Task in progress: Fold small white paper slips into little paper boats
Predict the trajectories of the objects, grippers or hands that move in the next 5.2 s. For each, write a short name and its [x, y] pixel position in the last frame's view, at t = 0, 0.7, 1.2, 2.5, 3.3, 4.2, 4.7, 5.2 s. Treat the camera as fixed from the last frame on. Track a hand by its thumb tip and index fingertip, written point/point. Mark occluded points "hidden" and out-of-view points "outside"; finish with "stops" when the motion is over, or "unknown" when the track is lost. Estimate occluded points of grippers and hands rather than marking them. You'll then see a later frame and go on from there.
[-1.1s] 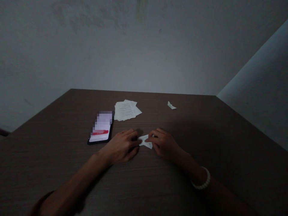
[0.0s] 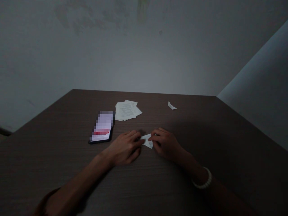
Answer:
left hand: [140, 149]/[144, 145] [140, 150]/[147, 142] [144, 145]/[143, 143] [141, 146]/[143, 137] [140, 144]/[141, 146] [142, 146]/[141, 147] [143, 143]/[143, 146] [143, 143]/[143, 146]
right hand: [154, 141]/[148, 142] [153, 140]/[149, 140] [149, 147]/[150, 141] [151, 145]/[152, 144] [151, 143]/[148, 143] [151, 145]/[151, 147] [150, 143]/[154, 145] [150, 142]/[153, 143]

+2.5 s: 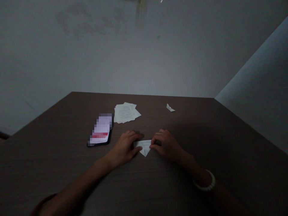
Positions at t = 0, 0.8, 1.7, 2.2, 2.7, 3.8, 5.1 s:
left hand: [140, 148]/[143, 139] [140, 146]/[141, 148] [142, 148]/[141, 149] [143, 145]/[143, 149] stops

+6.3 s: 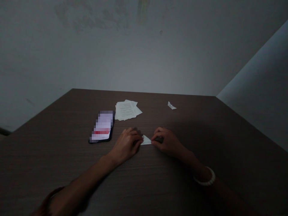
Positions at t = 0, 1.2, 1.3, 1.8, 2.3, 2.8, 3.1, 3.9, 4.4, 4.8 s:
left hand: [141, 141]/[143, 143] [142, 141]/[141, 136] [143, 141]/[142, 136] [137, 139]/[140, 136] [130, 137]/[140, 136] [139, 140]/[139, 137] [139, 140]/[139, 137] [139, 141]/[140, 142] [138, 142]/[142, 141] [139, 145]/[144, 143]
right hand: [153, 142]/[151, 141] [151, 148]/[146, 146] [151, 148]/[146, 146] [151, 147]/[146, 147] [151, 147]/[148, 147] [151, 145]/[148, 145] [150, 141]/[149, 137] [150, 140]/[150, 140] [154, 138]/[151, 139] [156, 143]/[146, 141]

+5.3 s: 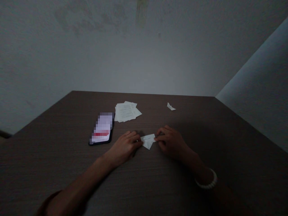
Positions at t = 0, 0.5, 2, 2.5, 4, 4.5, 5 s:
left hand: [138, 146]/[143, 145] [142, 144]/[142, 146] [139, 141]/[141, 143] [137, 142]/[140, 144] [137, 142]/[139, 142] [138, 142]/[138, 141] [136, 140]/[141, 142]
right hand: [160, 140]/[155, 142] [152, 144]/[149, 145] [154, 149]/[142, 146] [155, 150]/[142, 147] [156, 150]/[143, 149] [154, 149]/[141, 150] [153, 141]/[147, 137]

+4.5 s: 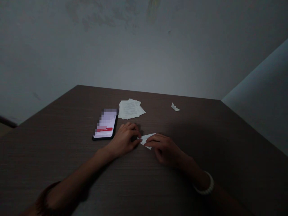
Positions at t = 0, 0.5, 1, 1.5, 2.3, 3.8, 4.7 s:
left hand: [141, 140]/[141, 139] [140, 138]/[144, 140] [148, 152]/[146, 144] [147, 148]/[146, 143] [143, 146]/[141, 146] [145, 149]/[151, 146] [143, 149]/[147, 146]
right hand: [156, 148]/[144, 148] [156, 140]/[150, 136] [155, 138]/[152, 136] [155, 136]/[153, 135] [155, 145]/[151, 143] [153, 141]/[153, 141] [151, 141]/[151, 140]

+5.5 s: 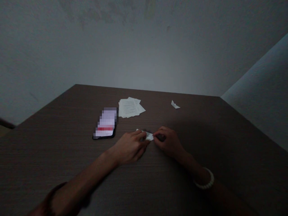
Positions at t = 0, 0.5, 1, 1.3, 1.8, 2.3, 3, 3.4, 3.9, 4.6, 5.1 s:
white paper slip with triangular folds: [148, 136] [149, 135] [149, 136] [148, 137] [146, 138] [146, 139] [146, 141] stops
left hand: [145, 147]/[149, 144] [146, 147]/[148, 145] [146, 146]/[146, 147] [145, 146]/[145, 147] [140, 138]/[147, 133] [140, 138]/[144, 134] [140, 137]/[143, 140] [138, 140]/[143, 143] [143, 142]/[147, 142] [143, 141]/[144, 139] [143, 141]/[142, 140]
right hand: [155, 137]/[153, 137] [152, 138]/[153, 136] [156, 136]/[154, 135] [156, 135]/[154, 135] [153, 138]/[152, 134] [155, 137]/[154, 137] [152, 137]/[151, 138] [153, 140]/[150, 140] [152, 141]/[151, 140] [152, 140]/[149, 138] [150, 142]/[150, 139]

